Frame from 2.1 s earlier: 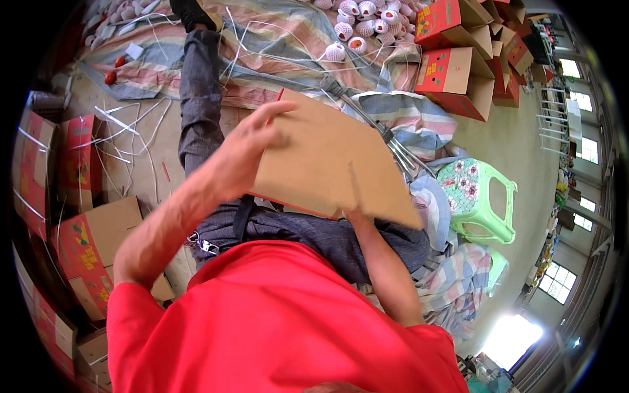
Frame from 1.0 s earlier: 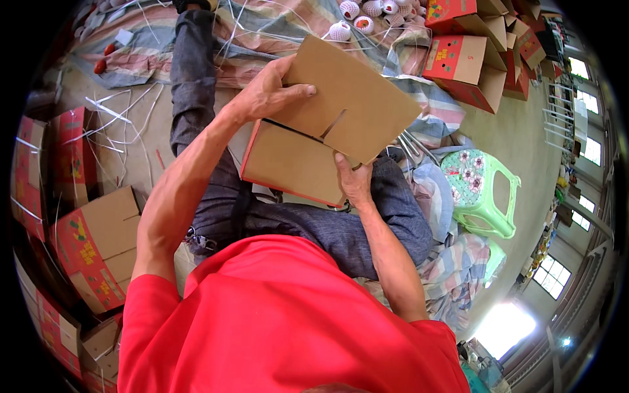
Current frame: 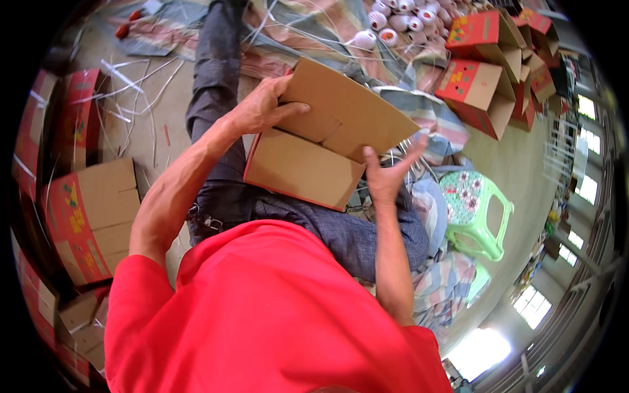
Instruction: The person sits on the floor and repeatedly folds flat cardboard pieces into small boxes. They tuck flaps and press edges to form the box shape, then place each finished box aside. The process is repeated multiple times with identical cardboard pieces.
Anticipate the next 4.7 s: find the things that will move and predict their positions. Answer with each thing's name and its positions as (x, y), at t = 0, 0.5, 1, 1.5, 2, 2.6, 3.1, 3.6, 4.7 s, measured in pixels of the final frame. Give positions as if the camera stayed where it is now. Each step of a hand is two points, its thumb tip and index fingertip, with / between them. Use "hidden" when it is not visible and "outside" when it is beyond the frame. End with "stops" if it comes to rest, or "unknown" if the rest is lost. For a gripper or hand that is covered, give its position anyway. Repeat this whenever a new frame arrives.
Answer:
red and brown cardboard box: (322, 138) (313, 138) (311, 153) (311, 163) (313, 149) (317, 138) (347, 138) (308, 106) (316, 115)
left hand: (305, 108)/(312, 87) (304, 106)/(308, 74) (318, 111)/(333, 96) (317, 129)/(323, 115) (299, 176)/(321, 124) (274, 97)/(258, 80) (301, 104)/(299, 96) (294, 175)/(300, 166) (270, 143)/(260, 110)
right hand: (367, 146)/(414, 132) (365, 128)/(369, 98) (363, 139)/(369, 113) (351, 159)/(364, 129) (329, 153)/(350, 125) (364, 121)/(384, 105) (403, 153)/(404, 142) (393, 125)/(386, 121) (372, 124)/(377, 115)

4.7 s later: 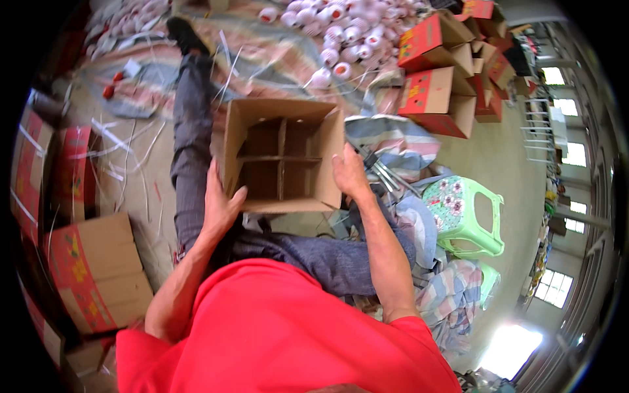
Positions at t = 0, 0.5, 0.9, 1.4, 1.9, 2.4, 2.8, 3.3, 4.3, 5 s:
red and brown cardboard box: (283, 155) (259, 135) outside hidden hidden hidden hidden hidden hidden hidden
red and brown cardboard box: (98, 272) (98, 272) (98, 272) (98, 272) (98, 272) (90, 298) (91, 283) (97, 285) (72, 315) (64, 343)
left hand: (246, 186)/(234, 157) (230, 201)/(238, 196) outside (237, 148)/(238, 127) (144, 242)/(132, 250) (151, 285)/(149, 302) (150, 292)/(154, 311) (152, 265)/(158, 267) (139, 262)/(144, 253) (133, 262)/(111, 265)
right hand: (336, 154)/(339, 146) (421, 135)/(429, 124) (425, 125)/(439, 119) (340, 130)/(346, 115) (304, 135)/(305, 123) (307, 146)/(311, 135) (335, 150)/(337, 141) (333, 153)/(335, 145) (324, 154)/(325, 144) (295, 143)/(295, 131)

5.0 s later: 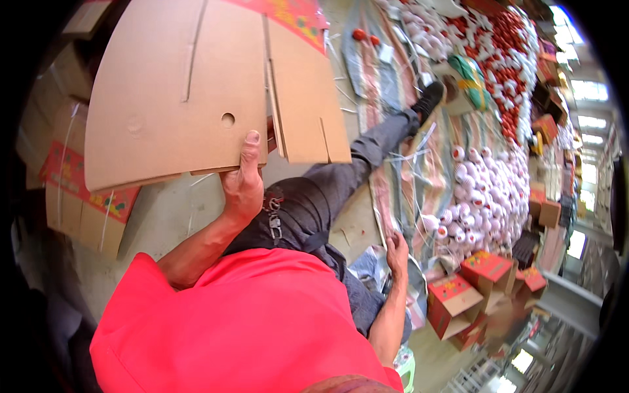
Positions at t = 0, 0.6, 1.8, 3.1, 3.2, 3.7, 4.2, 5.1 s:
red and brown cardboard box: (216, 88) (442, 205) (438, 250) (443, 277) (447, 280) (452, 286) (460, 281) (477, 262)
left hand: (262, 152)/(246, 120) (500, 204)/(493, 204) (503, 236)/(513, 236) (413, 320)/(445, 322) (410, 324)/(437, 319) (413, 313)/(441, 285) (419, 296)/(435, 266) (378, 257)/(379, 251)
right hand: (389, 238)/(394, 231) (507, 233)/(524, 225) (491, 247)/(491, 247) (497, 266)/(499, 256) (497, 267)/(500, 256) (488, 290)/(508, 262) (456, 256)/(491, 235) (410, 230)/(410, 224)

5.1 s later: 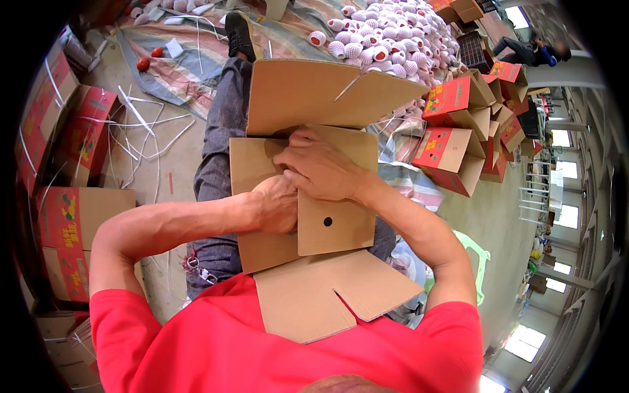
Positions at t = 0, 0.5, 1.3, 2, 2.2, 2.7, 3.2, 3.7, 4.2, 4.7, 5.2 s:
red and brown cardboard box: (307, 196) (312, 190) (311, 190) (302, 192) (299, 194) (297, 192) (301, 187) (316, 201) (317, 205) (347, 181) (344, 181)
left hand: (295, 221)/(294, 213) (286, 231)/(283, 221) (315, 220)/(308, 208) (308, 211)/(306, 202) (305, 210)/(305, 203) (293, 204)/(296, 193) (276, 197)/(249, 152) (294, 198)/(287, 151) (253, 284)/(263, 239) (294, 191)/(330, 179) (311, 183)/(342, 180)
right hand: (290, 175)/(286, 168) (300, 163)/(287, 146) (314, 180)/(311, 167) (348, 167)/(352, 144) (324, 181)/(327, 156) (306, 189)/(301, 172) (312, 181)/(339, 148) (334, 204)/(362, 186) (332, 204)/(343, 192) stops

